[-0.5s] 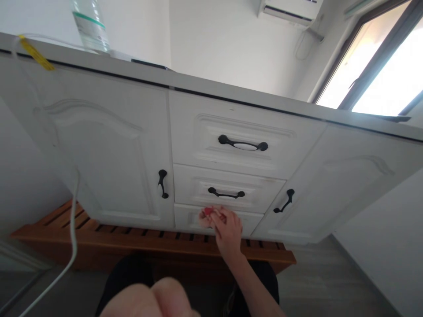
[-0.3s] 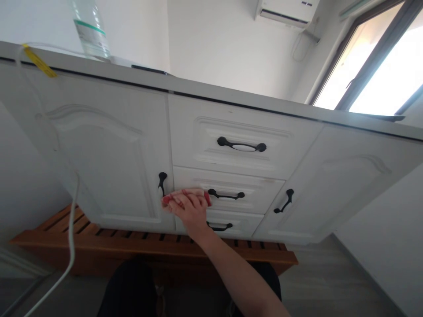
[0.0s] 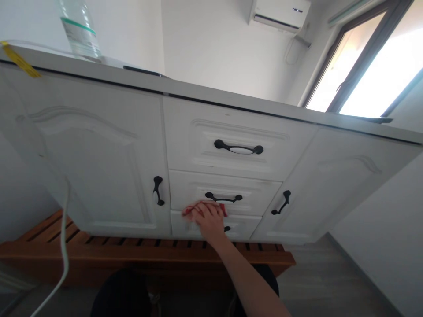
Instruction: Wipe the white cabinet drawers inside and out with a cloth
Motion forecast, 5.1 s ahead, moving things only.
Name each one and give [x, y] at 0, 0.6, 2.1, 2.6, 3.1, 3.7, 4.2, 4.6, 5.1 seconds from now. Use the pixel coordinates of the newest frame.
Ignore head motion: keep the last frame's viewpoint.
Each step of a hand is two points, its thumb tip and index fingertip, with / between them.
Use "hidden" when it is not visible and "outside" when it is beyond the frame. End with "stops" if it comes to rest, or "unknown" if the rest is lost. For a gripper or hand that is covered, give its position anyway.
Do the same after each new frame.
pink cloth with red pattern: [202, 209] [233, 245] hidden [199, 275] [187, 281] [172, 287] [205, 266] [222, 254] [243, 241]
white drawer with black handle: [228, 226] [228, 226] hidden [206, 261] stops
right hand: [196, 216]/[193, 209] [242, 249]/[236, 237] unknown

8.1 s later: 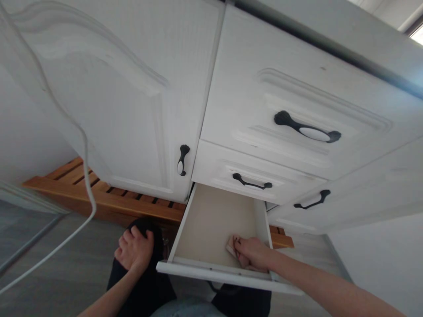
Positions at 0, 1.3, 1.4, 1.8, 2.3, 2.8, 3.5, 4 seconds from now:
pink cloth with red pattern: [236, 249] [152, 268] [161, 291] [269, 294] [272, 289] [256, 214] [181, 186] [255, 209]
white drawer with black handle: [223, 238] [223, 238] [223, 238] [223, 238] [226, 233] [232, 205] stops
right hand: [241, 259]/[234, 246] [172, 270]/[164, 270] [182, 289]/[175, 287] [279, 299]/[271, 299] [277, 283]/[282, 278] [252, 218]/[257, 209] [181, 198]/[171, 195] [261, 215]/[253, 214]

